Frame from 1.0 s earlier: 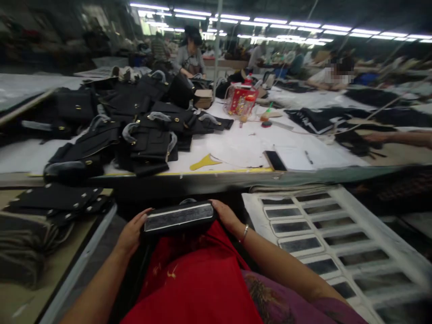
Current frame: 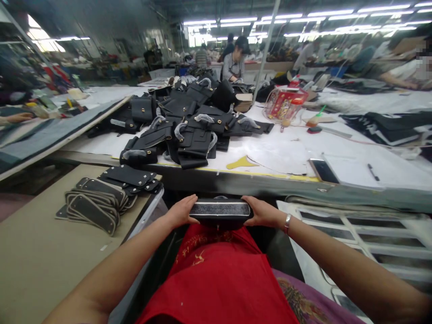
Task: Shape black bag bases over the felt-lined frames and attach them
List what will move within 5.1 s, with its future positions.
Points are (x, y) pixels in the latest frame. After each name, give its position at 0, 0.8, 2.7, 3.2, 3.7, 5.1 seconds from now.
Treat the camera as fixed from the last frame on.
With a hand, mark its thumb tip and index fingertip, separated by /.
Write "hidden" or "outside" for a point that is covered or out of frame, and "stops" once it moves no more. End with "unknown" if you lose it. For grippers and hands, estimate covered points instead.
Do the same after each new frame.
black bag with wrapped handle: (221, 212) (218, 211) hidden hidden (219, 209) (220, 195)
black oval base panel with metal feet: hidden hidden (72, 207) (76, 214) outside (224, 195)
left hand: (196, 222)/(197, 198) (190, 195)/(193, 196) (178, 210)/(171, 186) (86, 227)/(87, 226) (7, 260)/(7, 253) (195, 199)/(190, 203)
right hand: (245, 223)/(239, 199) (240, 203)/(236, 198) unknown

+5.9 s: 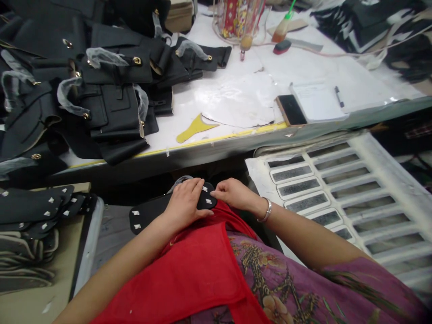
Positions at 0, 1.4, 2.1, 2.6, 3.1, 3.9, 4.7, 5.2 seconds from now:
black bag with wrapped handle: (169, 200) (164, 197) (162, 196) (162, 196) (163, 198) (157, 199) (164, 199) (162, 202)
black oval base panel with metal feet: (170, 210) (139, 214) (130, 212) (132, 213) (133, 219) (133, 214) (129, 216) (129, 220)
left hand: (210, 211)/(204, 181) (122, 218)/(123, 227) (122, 217)/(124, 226) (124, 216)/(125, 227) (128, 216)/(120, 225) (158, 228)/(148, 198) (124, 217)/(129, 210) (126, 217)/(129, 212)
right hand: (211, 193)/(220, 200) (199, 194)/(216, 200) (197, 195)/(216, 199) (196, 195)/(216, 199) (199, 194)/(217, 199) (170, 222)/(161, 195) (136, 237)/(129, 205) (128, 235)/(128, 212)

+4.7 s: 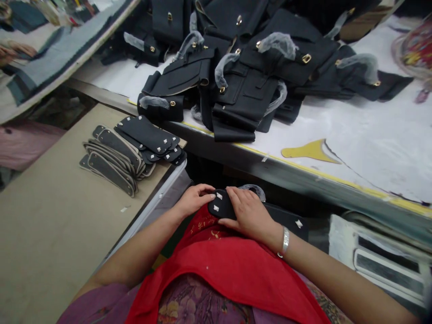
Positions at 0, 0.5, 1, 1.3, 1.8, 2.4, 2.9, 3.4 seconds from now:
left hand: (215, 196)/(217, 191) (213, 195)/(215, 192) (244, 237)/(251, 192) (246, 233)/(248, 199) (238, 207)/(239, 195) (225, 202)/(222, 189) (223, 205)/(221, 189) (224, 209)/(220, 191)
right hand: (220, 222)/(225, 190) (210, 214)/(217, 194) (270, 241)/(274, 200) (265, 240)/(270, 205) (288, 221)/(284, 211) (306, 232)/(299, 219) (315, 228)/(296, 219) (314, 244)/(307, 225)

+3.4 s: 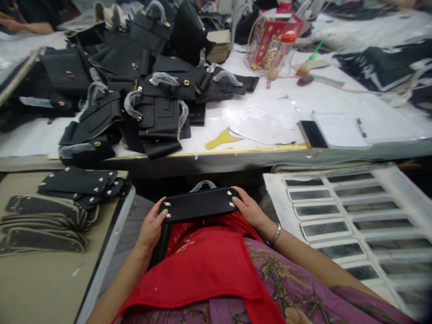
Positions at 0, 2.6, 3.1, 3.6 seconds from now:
black bag with wrapped handle: (200, 195) (227, 190) (153, 197) (107, 265)
black oval base panel with metal feet: (200, 204) (224, 190) hidden hidden
beige slotted shaping frame: hidden hidden (211, 203) (185, 229)
left hand: (169, 208)/(166, 197) (214, 203)/(219, 171) (128, 181)/(117, 167) (44, 241)/(59, 225)

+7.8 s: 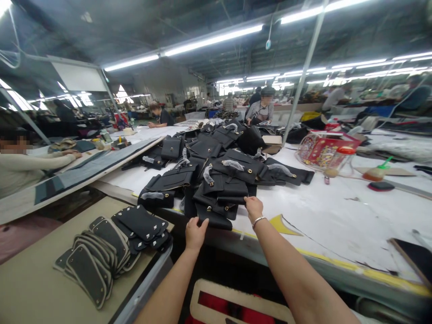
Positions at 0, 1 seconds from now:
black bag with wrapped handle: (219, 198) (187, 221)
left hand: (206, 217)/(204, 220) (147, 208)/(153, 209)

